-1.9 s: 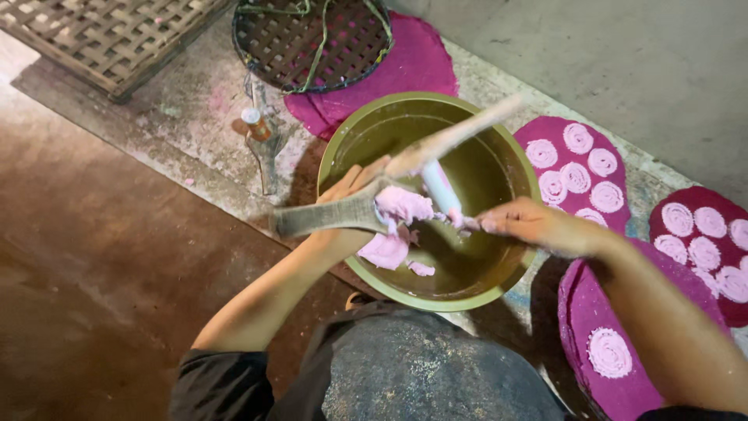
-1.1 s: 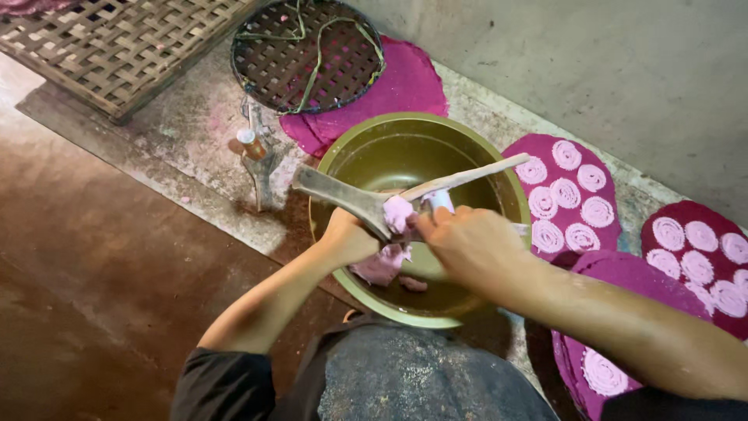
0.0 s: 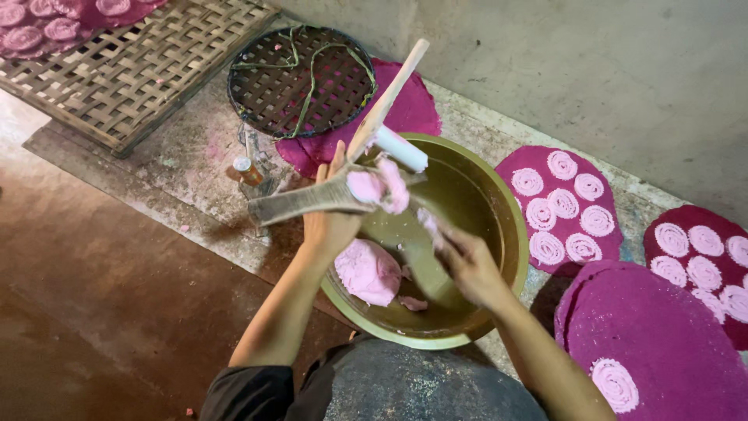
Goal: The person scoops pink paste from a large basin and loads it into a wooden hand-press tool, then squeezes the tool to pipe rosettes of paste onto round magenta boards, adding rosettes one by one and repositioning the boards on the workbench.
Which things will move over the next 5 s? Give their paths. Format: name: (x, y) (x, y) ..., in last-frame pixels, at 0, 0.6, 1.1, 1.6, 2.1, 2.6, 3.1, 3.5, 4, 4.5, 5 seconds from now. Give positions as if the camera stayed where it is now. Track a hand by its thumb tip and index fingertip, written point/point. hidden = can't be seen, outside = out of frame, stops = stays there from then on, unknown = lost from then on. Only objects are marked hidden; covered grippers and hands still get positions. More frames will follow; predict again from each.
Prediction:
wooden hand press: (354, 181) (369, 209) (353, 221) (376, 235) (353, 215) (368, 222) (358, 196) (347, 201) (370, 206) (391, 195) (396, 236)
thin metal knife: (430, 226) (441, 239) (431, 224) (458, 250) (410, 234) (412, 247) (405, 264) (432, 246) (448, 213) (424, 226) (415, 286)
left hand: (374, 192)/(357, 156) (384, 223)/(371, 181) (378, 244)/(370, 206) (385, 252)/(390, 223) (373, 237)/(370, 220) (377, 242)/(373, 209) (358, 212)/(352, 178) (342, 242)/(352, 215) (364, 254)/(374, 236) (391, 239)/(392, 244) (385, 290)/(398, 268)
right hand: (431, 251)/(424, 228) (447, 243)/(437, 243) (474, 247)/(470, 235) (426, 261)/(420, 249) (447, 250)/(440, 237) (439, 275)/(433, 248) (420, 285)/(412, 269) (444, 264)/(433, 255) (457, 230)/(452, 222) (433, 236)/(425, 236) (442, 259)/(453, 206)

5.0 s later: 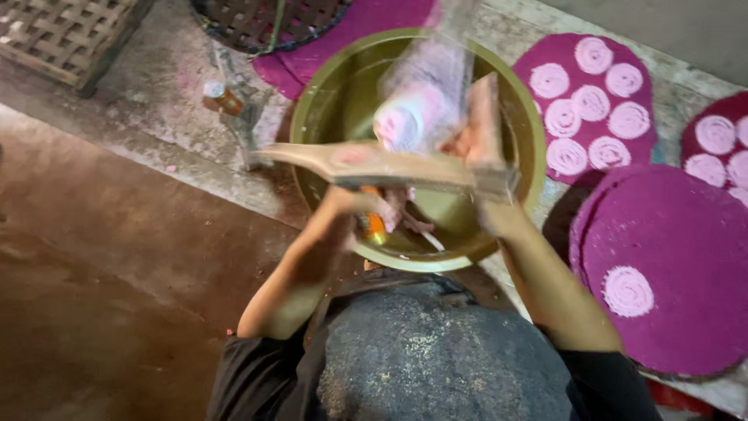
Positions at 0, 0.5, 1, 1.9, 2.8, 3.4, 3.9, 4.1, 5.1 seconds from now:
wooden hand press: (392, 152) (603, 308) outside outside (720, 295) (707, 274) (729, 280) (736, 265) (742, 273)
left hand: (384, 214)/(398, 188) (580, 327)/(583, 292) (746, 369)/outside (589, 240)/(572, 196) (687, 194)/outside (646, 165)/(660, 171) (652, 153)/(673, 168) (665, 142)/(685, 157) (663, 149)/(686, 163)
right hand: (445, 174)/(457, 110) (690, 387)/(716, 344) outside outside outside/(707, 350) outside/(699, 348) outside/(737, 364) outside outside

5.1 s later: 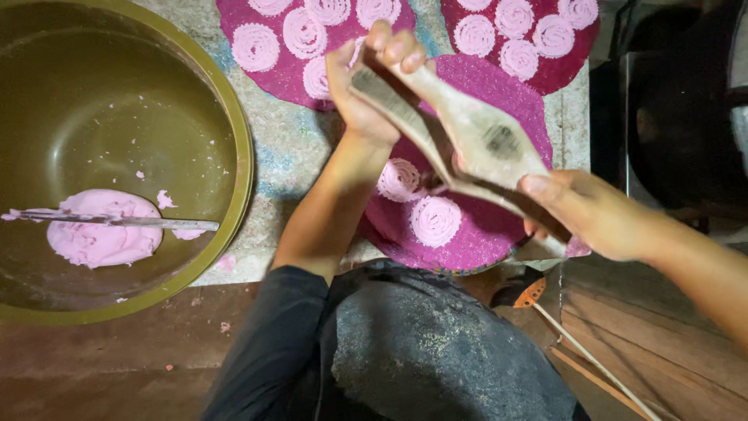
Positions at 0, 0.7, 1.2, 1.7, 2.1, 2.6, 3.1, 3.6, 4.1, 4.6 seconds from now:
wooden hand press: (470, 150) (470, 170) (475, 200) (505, 185) (535, 192) (565, 198) (571, 184) (574, 198) (585, 200) (561, 185)
large round magenta board: (451, 161) (451, 161) (451, 161) (451, 161) (451, 161) (451, 167) (453, 157) (457, 151) (440, 147) (435, 149)
left hand: (341, 41)/(370, 50) (357, 51)/(390, 57) (407, 203)/(411, 187) (407, 180)/(413, 161) (417, 173)/(419, 156) (379, 114)/(378, 92) (361, 162)/(346, 128) (406, 212)/(426, 192) (361, 196)/(317, 155) (376, 227)/(395, 200)
right hand: (527, 180)/(526, 224) (527, 205)/(520, 248) (538, 236)/(508, 254) (557, 230)/(504, 234) (583, 246)/(510, 223) (610, 261)/(536, 219) (615, 244)/(530, 209) (614, 260)/(533, 216) (623, 261)/(540, 217) (603, 242)/(523, 209)

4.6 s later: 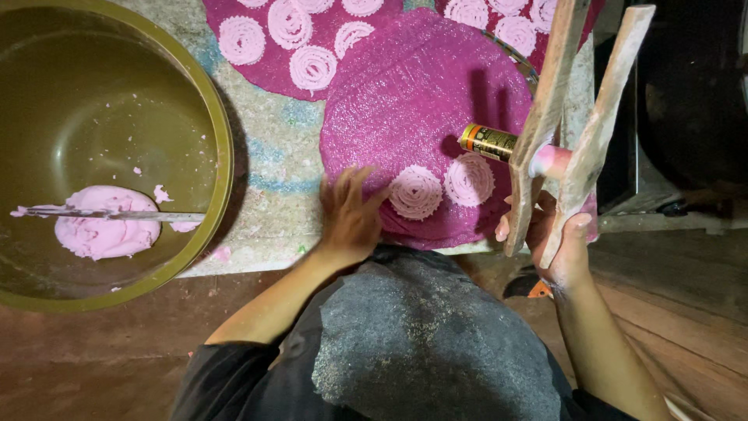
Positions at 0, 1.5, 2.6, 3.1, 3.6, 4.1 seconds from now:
wooden hand press: (554, 161) (387, 128) (411, 128) (396, 136) (374, 106) (427, 118)
left hand: (371, 212)/(388, 184) (236, 52)/(295, 65) (244, 45)/(302, 57) (236, 58)/(291, 71) (213, 15)/(268, 31) (275, 6)/(331, 28)
right hand: (595, 219)/(518, 189) (449, 152)/(454, 177) (477, 145)/(493, 193) (454, 153)/(472, 197) (429, 129)/(438, 158) (488, 144)/(499, 190)

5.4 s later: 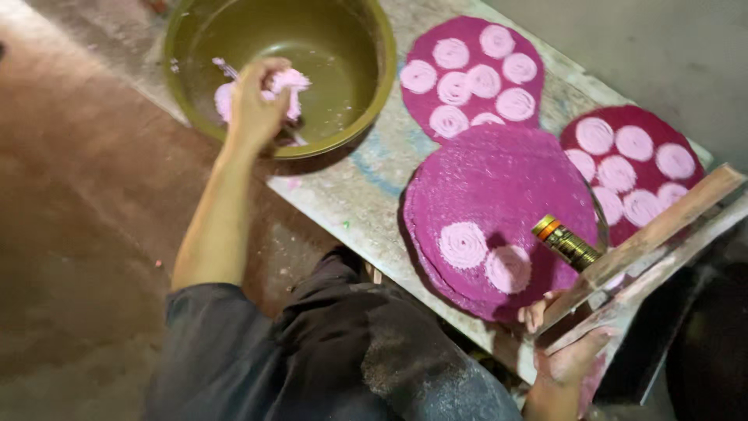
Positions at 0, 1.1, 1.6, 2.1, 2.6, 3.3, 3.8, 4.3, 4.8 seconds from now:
wooden hand press: (619, 281) (208, 172) (270, 131) (237, 40) (201, 37) (200, 25) (246, 57) (228, 36) (237, 30)
thin metal knife: (234, 76) (250, 101) (278, 88) (301, 76) (320, 107) (281, 140) (301, 70) (264, 42) (259, 35)
left hand: (291, 90)/(289, 62) (239, 154)/(261, 154) (216, 100)/(231, 98) (240, 81)/(246, 72) (223, 56)/(209, 39) (220, 48)/(204, 26) (249, 74)/(253, 44) (236, 60)/(230, 44) (248, 59)/(245, 18)
right hand: (620, 335)/(549, 299) (230, 204)/(253, 162) (305, 168)/(325, 156) (286, 72)/(282, 47) (321, 111)/(321, 110) (287, 146)/(286, 140) (302, 75)/(308, 80) (288, 44)/(295, 40) (271, 39)/(279, 34)

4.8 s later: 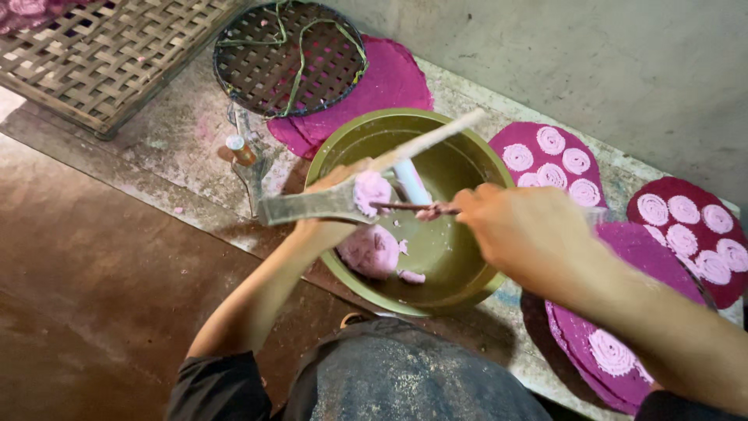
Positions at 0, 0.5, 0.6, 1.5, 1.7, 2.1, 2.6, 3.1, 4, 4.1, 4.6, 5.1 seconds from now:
wooden hand press: (367, 187) (390, 196) (377, 194) (355, 156) (355, 154) (315, 112) (349, 148) (592, 309) (713, 335) (709, 339) (674, 333) (634, 316)
thin metal knife: (435, 209) (448, 214) (458, 207) (395, 215) (427, 199) (392, 228) (411, 242) (423, 238) stops
left hand: (380, 212)/(374, 176) (400, 209)/(400, 174) (388, 199)/(387, 170) (360, 170)/(356, 143) (369, 172)/(359, 147) (343, 128)/(330, 105) (364, 166)/(327, 117) (544, 336)/(554, 305) (683, 339)/(713, 300) (664, 284)/(717, 246) (614, 242)/(644, 233) (570, 223)/(583, 225)
right hand: (469, 221)/(466, 211) (424, 219)/(420, 209) (445, 217)/(437, 206) (410, 233)/(403, 205) (426, 223)/(419, 203) (396, 243)/(392, 237) (390, 203)/(385, 178) (698, 313)/(621, 253) outside/(676, 365) outside/(668, 381) (737, 377)/(661, 388) (691, 354)/(642, 386)

